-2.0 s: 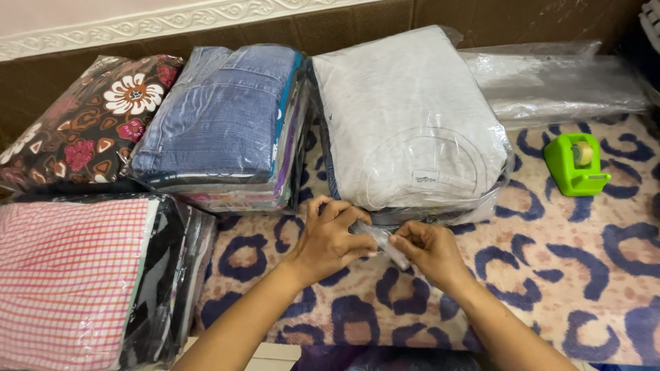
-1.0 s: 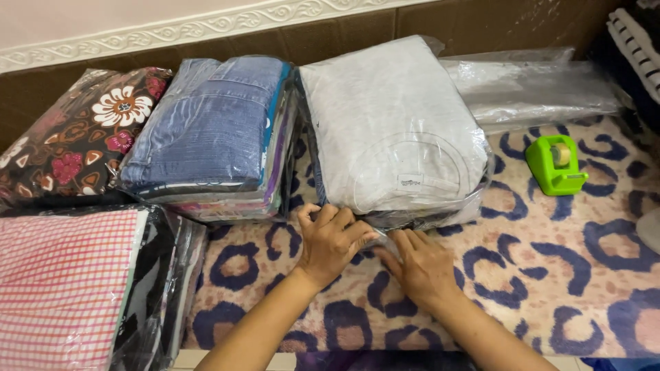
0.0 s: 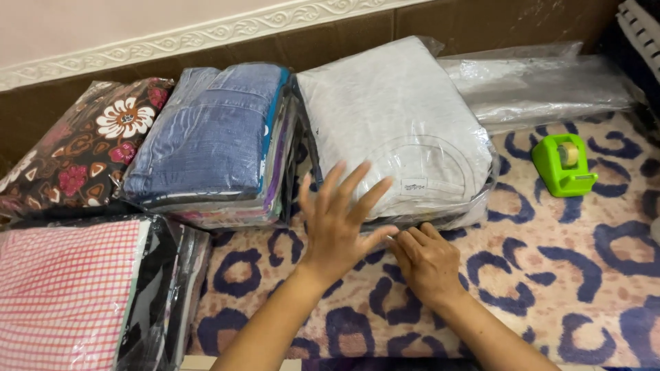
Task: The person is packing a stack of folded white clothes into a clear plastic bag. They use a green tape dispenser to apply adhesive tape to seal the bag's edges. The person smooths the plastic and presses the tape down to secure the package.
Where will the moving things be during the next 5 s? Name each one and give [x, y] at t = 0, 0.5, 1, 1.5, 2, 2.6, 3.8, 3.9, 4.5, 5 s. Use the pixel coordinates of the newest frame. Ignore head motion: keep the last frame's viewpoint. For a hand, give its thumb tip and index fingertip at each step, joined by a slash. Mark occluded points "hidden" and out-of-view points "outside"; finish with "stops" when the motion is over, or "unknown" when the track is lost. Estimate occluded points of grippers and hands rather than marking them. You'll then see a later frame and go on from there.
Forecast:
left hand: [401, 228]/[388, 180] [376, 232]/[371, 213] [403, 236]/[386, 239] [412, 234]/[388, 239] [411, 236]/[387, 239] [412, 238]/[387, 241] [410, 238]/[385, 241] [411, 238]/[386, 240] [383, 246]/[392, 237] [381, 242]/[386, 238]
right hand: [390, 237]/[404, 248] [391, 240]/[405, 250] [458, 240]/[459, 228] [591, 170]/[597, 165] [576, 171]/[581, 173] [592, 172]/[587, 176] [593, 186]/[595, 189] [590, 187]/[601, 198] [482, 268]/[477, 272] [414, 264]/[423, 258]

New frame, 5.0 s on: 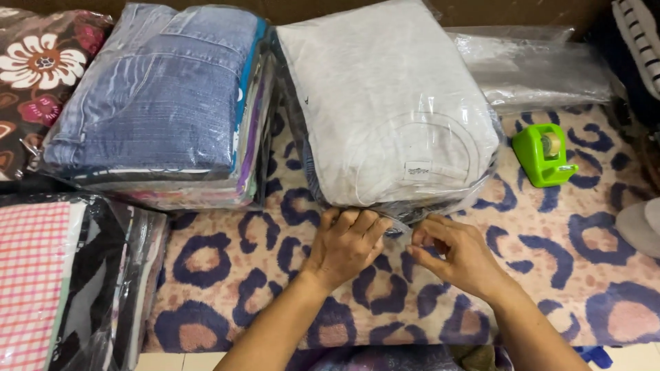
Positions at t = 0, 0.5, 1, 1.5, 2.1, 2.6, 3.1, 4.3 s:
left hand: [375, 230]/[381, 225] [376, 229]/[382, 226] [393, 226]/[379, 227] [395, 218]/[380, 230] [396, 218]/[380, 229] [390, 217]/[383, 228] [396, 222]/[383, 219] [396, 231]/[336, 199]
right hand: [406, 252]/[416, 245] [401, 235]/[421, 242] [403, 225]/[425, 233] [411, 224]/[425, 227] [425, 215]/[447, 233] [421, 219]/[420, 223] [413, 234]/[410, 222] [423, 236]/[420, 225]

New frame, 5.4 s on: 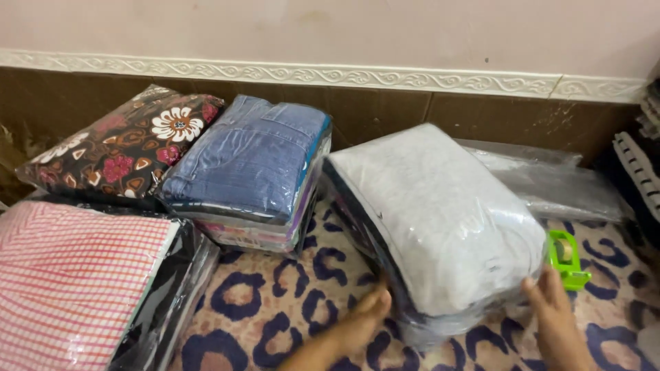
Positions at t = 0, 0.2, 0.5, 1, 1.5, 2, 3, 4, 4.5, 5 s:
plastic-bagged stack of folded clothes with white top: [435, 227] [420, 233] [424, 230] [439, 242] [446, 239] [447, 240] [438, 231] [439, 212] [443, 216] [436, 217]
left hand: [386, 294]/[393, 273] [316, 240]/[331, 230] [342, 289]/[318, 269] [322, 239]/[302, 229] [352, 218]/[333, 231] [353, 228]/[364, 220] [578, 317]/[559, 337] [429, 251]/[500, 246] [429, 324]/[436, 320] [405, 319]/[420, 317]
right hand: [527, 280]/[527, 260] [517, 323]/[530, 319] [558, 307]/[613, 260] [468, 369]/[459, 362] outside/[424, 360] [557, 275]/[530, 248] outside [481, 304]/[483, 319] [613, 297]/[610, 299] [577, 264]/[574, 265]

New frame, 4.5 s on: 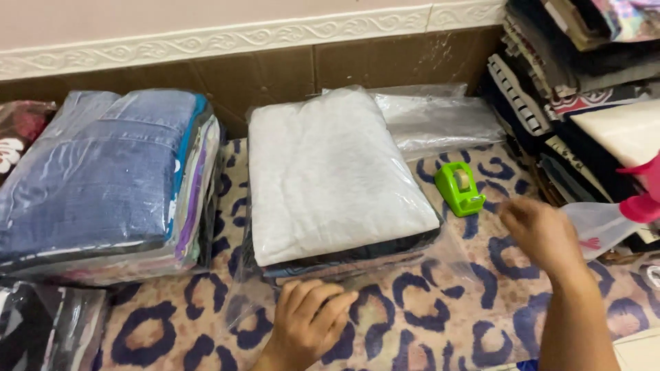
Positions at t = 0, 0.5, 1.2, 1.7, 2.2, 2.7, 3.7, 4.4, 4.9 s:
plastic-bagged stack of folded clothes with white top: [338, 185] [334, 186] [341, 185] [340, 185] [340, 186] [363, 192] [384, 185] [370, 185] [365, 184]
left hand: [346, 303]/[353, 296] [329, 300]/[343, 294] [335, 298]/[346, 292] [328, 296]/[345, 291] [327, 298]/[345, 292] [455, 281]/[475, 263] [454, 271]/[478, 273] [455, 280]/[445, 286] [412, 270]/[448, 263]
right hand: [505, 214]/[503, 216] [477, 189]/[475, 191] [484, 191]/[480, 195] [484, 211]/[479, 205] [476, 211]/[475, 215] [519, 249]/[518, 253] [454, 286]/[457, 309] [432, 296]/[438, 315] [392, 284]/[397, 296]

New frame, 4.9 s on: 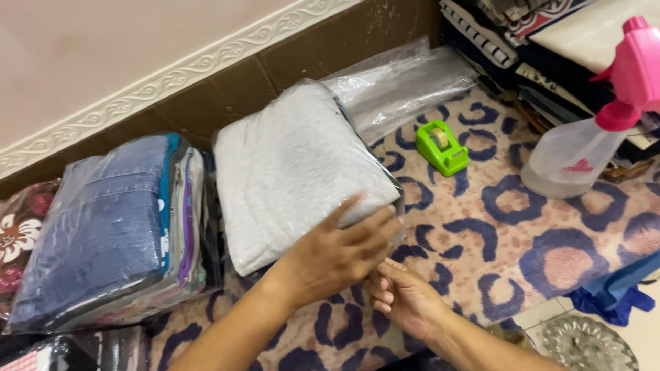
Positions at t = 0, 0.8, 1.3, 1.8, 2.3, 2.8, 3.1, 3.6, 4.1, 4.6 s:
plastic-bagged stack of folded clothes with white top: [304, 177] [295, 184] [301, 179] [299, 181] [296, 185] [285, 193] [296, 186] [305, 181] [301, 178] [298, 178]
left hand: [374, 246]/[406, 231] [355, 208]/[364, 182] [335, 277]/[339, 215] [255, 321]/[248, 341] [275, 310]/[272, 333] [248, 324]/[250, 312] [244, 273]/[249, 301] [261, 296]/[244, 302] [301, 276]/[293, 282] [310, 277]/[294, 280]
right hand: [377, 261]/[387, 272] [364, 255]/[367, 268] [364, 253]/[359, 256] [302, 309]/[285, 287] [300, 329]/[269, 290] [304, 301]/[309, 302] [309, 294]/[327, 302] [305, 277]/[314, 279] [450, 226]/[442, 228] [460, 147]/[463, 145]

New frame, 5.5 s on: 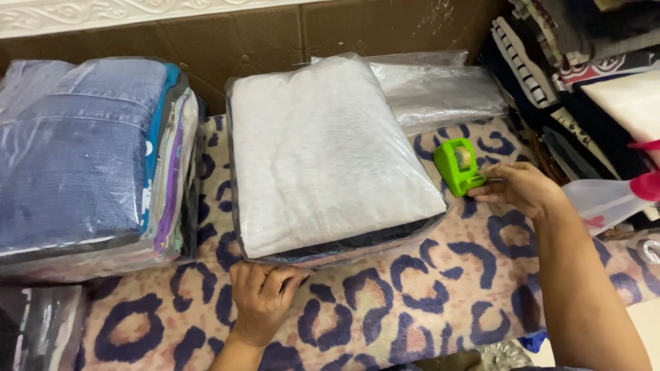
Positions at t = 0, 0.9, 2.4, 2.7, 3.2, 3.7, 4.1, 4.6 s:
left hand: [306, 274]/[291, 275] [309, 271]/[293, 274] [308, 302]/[297, 290] [310, 299]/[298, 290] [315, 320]/[299, 289] [303, 295]/[302, 288] [309, 289]/[306, 284] [279, 298]/[300, 283]
right hand: [491, 166]/[479, 174] [483, 189]/[493, 193] [285, 323]/[299, 321] [290, 310]/[305, 314] [301, 300]/[319, 306] [310, 304]/[319, 304] [319, 301]/[322, 301] [331, 285]/[340, 284]

